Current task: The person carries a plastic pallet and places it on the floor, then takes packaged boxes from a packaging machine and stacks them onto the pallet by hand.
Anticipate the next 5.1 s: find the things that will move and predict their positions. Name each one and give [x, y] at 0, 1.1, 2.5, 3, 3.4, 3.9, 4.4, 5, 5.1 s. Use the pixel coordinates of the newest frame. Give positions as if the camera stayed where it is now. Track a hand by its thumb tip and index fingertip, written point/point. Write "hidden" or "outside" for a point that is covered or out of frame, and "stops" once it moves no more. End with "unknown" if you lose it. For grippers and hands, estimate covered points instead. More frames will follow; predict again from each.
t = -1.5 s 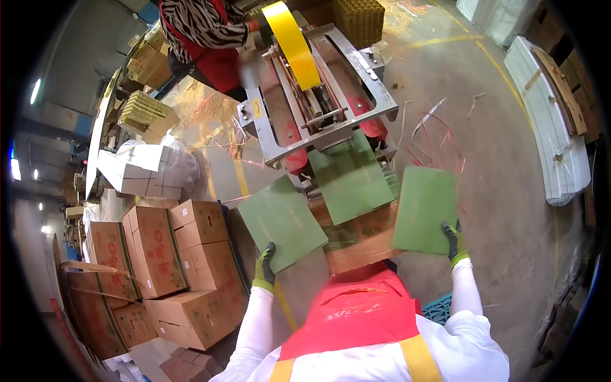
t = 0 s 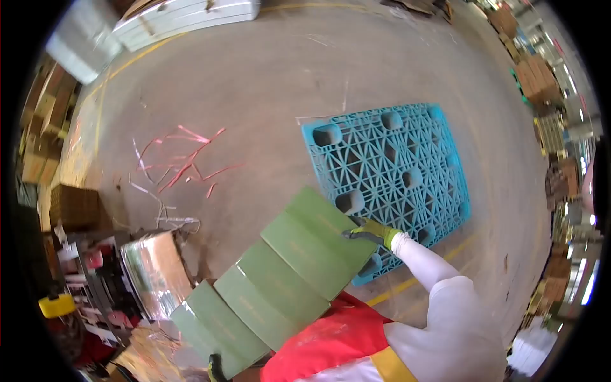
green cardboard box: [218, 332] [371, 121] [410, 116] stops
green cardboard box: [272, 293] [397, 124] hidden hidden hidden hidden hidden hidden hidden
green cardboard box: [320, 241] [419, 122] hidden hidden hidden hidden hidden hidden hidden
green cardboard box: hidden hidden hidden [162, 278] [160, 237] [127, 242] [106, 218] [137, 232] [133, 227]
green cardboard box: hidden hidden hidden [121, 286] [121, 286] [131, 299] [150, 348] [182, 337] [175, 333]
green cardboard box: hidden hidden hidden hidden hidden [77, 305] [77, 305] [120, 314] [126, 306]
left hand: [214, 352]/[217, 346] [362, 127]/[360, 132] [401, 128]/[386, 123] [194, 292]/[193, 284] [197, 275]/[185, 286] [149, 314]/[152, 316] [180, 359]/[185, 355] [214, 355]/[212, 351] [204, 350]/[204, 345]
right hand: [344, 236]/[343, 221] [429, 124]/[428, 128] [420, 121]/[424, 112] [267, 194]/[261, 191] [185, 218]/[175, 205] [129, 221]/[126, 214] [107, 204]/[106, 192] [133, 217]/[133, 199] [132, 214]/[131, 196]

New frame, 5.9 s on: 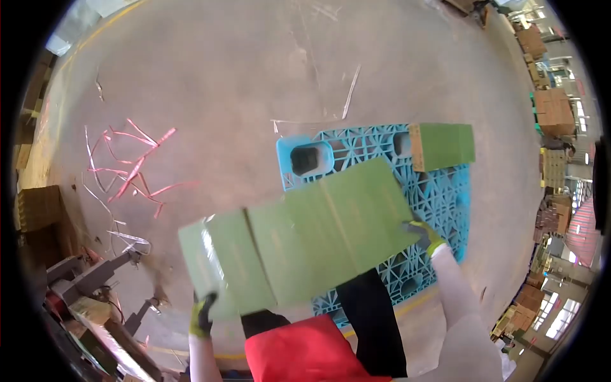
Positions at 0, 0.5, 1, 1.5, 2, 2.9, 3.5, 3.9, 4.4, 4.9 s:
green cardboard box: [370, 212] [389, 154] [397, 157] [402, 157] [395, 154] stops
green cardboard box: [227, 265] [304, 164] [311, 162] [310, 163] [311, 166] [316, 165] [311, 173] stops
green cardboard box: [301, 241] [357, 154] [356, 155] [358, 160] [363, 161] stops
green cardboard box: hidden hidden hidden hidden hidden hidden [95, 343] [98, 339] [118, 350] [116, 354]
left hand: [217, 305]/[216, 295] [294, 191]/[283, 179] [305, 188]/[282, 173] [306, 193]/[282, 181] [299, 198]/[286, 179] [312, 189]/[286, 175] [198, 379]/[202, 377] [113, 378]/[113, 371] outside/[140, 373] outside/[150, 379]
right hand: [404, 232]/[400, 217] [402, 166]/[403, 158] [408, 173]/[410, 163] [414, 169]/[417, 155] [413, 156]/[418, 144] [412, 155]/[423, 146] [168, 287]/[159, 265] [79, 347]/[69, 331] [132, 381]/[128, 354] [134, 380]/[130, 352]

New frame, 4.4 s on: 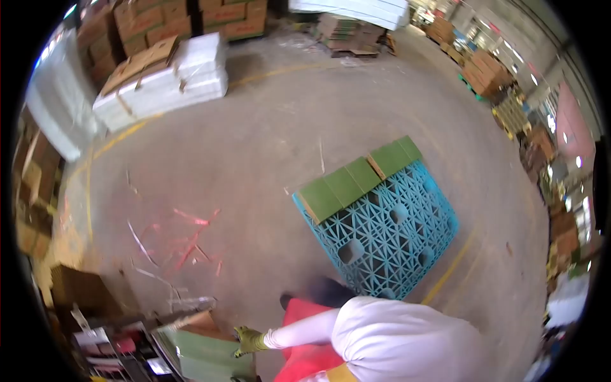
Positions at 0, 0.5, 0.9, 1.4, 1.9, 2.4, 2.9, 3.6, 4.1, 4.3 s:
green cardboard box: [210, 356] [213, 349] [233, 363] [229, 370] [225, 374] [218, 361] [184, 334] [145, 291] [194, 324] [187, 265]
green cardboard box: hidden hidden hidden hidden hidden hidden hidden [164, 366] [200, 380] outside
left hand: [240, 360]/[241, 352] [259, 332]/[260, 325] outside/[262, 372] outside outside outside outside outside outside outside
right hand: [235, 356]/[232, 329] [237, 352]/[235, 326] [258, 363]/[255, 331] [293, 258]/[289, 250] [217, 360]/[218, 354] [208, 356]/[207, 351] [204, 236]/[204, 223] [133, 291]/[133, 276] [176, 323]/[166, 301] [185, 319]/[177, 297]

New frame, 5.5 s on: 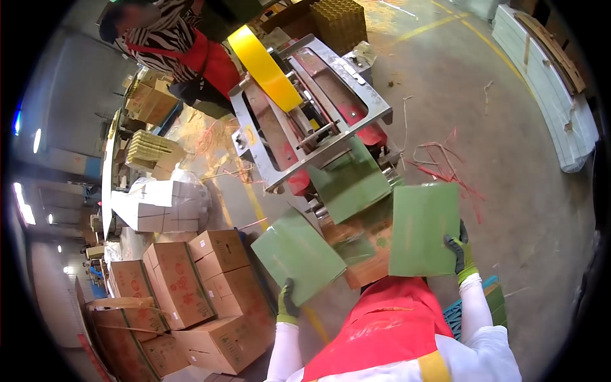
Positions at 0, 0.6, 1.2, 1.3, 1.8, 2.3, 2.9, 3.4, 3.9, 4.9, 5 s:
green cardboard box: [425, 229] [439, 225] [447, 277] [446, 318] outside outside outside outside stops
green cardboard box: [298, 256] [321, 290] [319, 282] [323, 299] [383, 334] [448, 352] [456, 371] [470, 381] [471, 381] hidden hidden
green cardboard box: [349, 181] [368, 237] [389, 279] [390, 310] [404, 375] [448, 371] [455, 377] [468, 380] [470, 380] hidden hidden
left hand: [287, 284]/[291, 276] [299, 318]/[301, 311] [276, 289]/[282, 285] [287, 288]/[293, 285] [360, 314]/[359, 310] [435, 334]/[434, 332] [441, 357]/[445, 352] [460, 366]/[463, 361] [461, 368]/[464, 358] [320, 282]/[321, 272] [320, 272]/[321, 262]
right hand: [448, 236]/[457, 214] [462, 224]/[462, 196] [455, 288]/[462, 267] [449, 329]/[456, 311] outside outside [453, 381]/outside outside [465, 379]/[468, 381] [427, 279]/[436, 259] [419, 248]/[428, 229]

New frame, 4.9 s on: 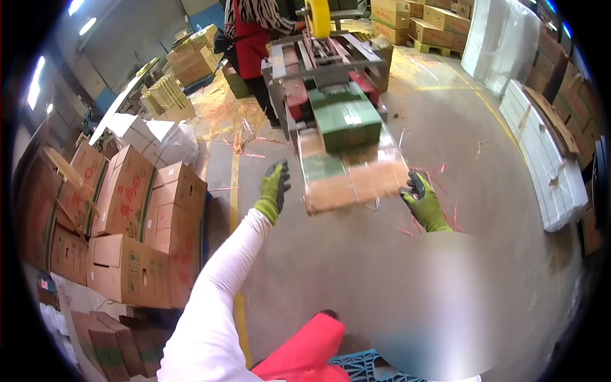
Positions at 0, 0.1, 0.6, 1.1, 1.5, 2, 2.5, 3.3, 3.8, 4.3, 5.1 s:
green cardboard box: [345, 117] [345, 117] [351, 133] [433, 130] [392, 110] [401, 142] [417, 93] [407, 104] [460, 198] outside outside
green cardboard box: hidden hidden [345, 74] [345, 74] [334, 103] [320, 139] [282, 113] [279, 150] [283, 159] [391, 300] [412, 357]
green cardboard box: hidden hidden hidden hidden hidden [333, 100] [333, 100] [345, 139] [352, 205] [404, 355] outside
left hand: [281, 163]/[285, 161] [285, 153]/[290, 152] [340, 156]/[332, 150] [361, 123]/[354, 109] [314, 113]/[308, 117] [289, 159]/[291, 175] [259, 133]/[264, 141] [250, 167]/[253, 174] [265, 157]/[267, 167] [364, 277]/[361, 278] [396, 349]/[405, 338]
right hand: [404, 193]/[415, 175] [396, 154]/[406, 143] [378, 162]/[396, 156] [453, 152]/[454, 161] [415, 127]/[423, 131] [426, 167]/[431, 168] [434, 112]/[435, 118] [432, 123]/[433, 127] [452, 245]/[454, 249] outside outside

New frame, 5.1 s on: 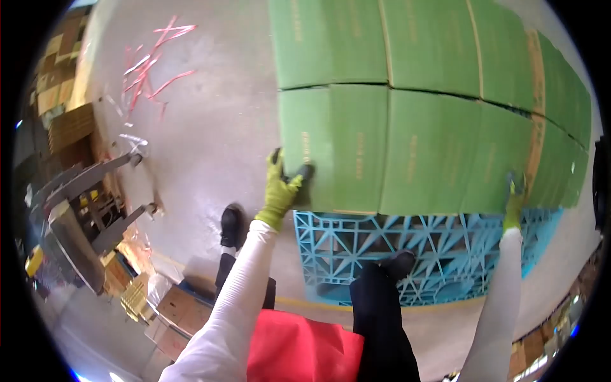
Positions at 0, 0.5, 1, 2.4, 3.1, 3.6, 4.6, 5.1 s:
green cardboard box: [430, 153] [447, 157] stops
green cardboard box: hidden hidden [101, 225] [42, 196] [56, 194] [109, 250] [513, 285] [542, 251]
green cardboard box: hidden hidden [48, 260] [76, 312] [102, 314] [111, 327] [451, 291] [495, 242]
green cardboard box: hidden hidden hidden [51, 254] [61, 273] [97, 309] [493, 297] [527, 254]
left hand: [302, 175]/[284, 148] [248, 207]/[230, 182] [75, 296]/[77, 289] [90, 330]/[96, 324] [119, 332]/[124, 326] [111, 323]/[117, 317] [431, 311]/[428, 300] [478, 263]/[476, 245]
right hand: [514, 177]/[523, 171] [432, 163]/[467, 153] [51, 234]/[41, 210] unknown

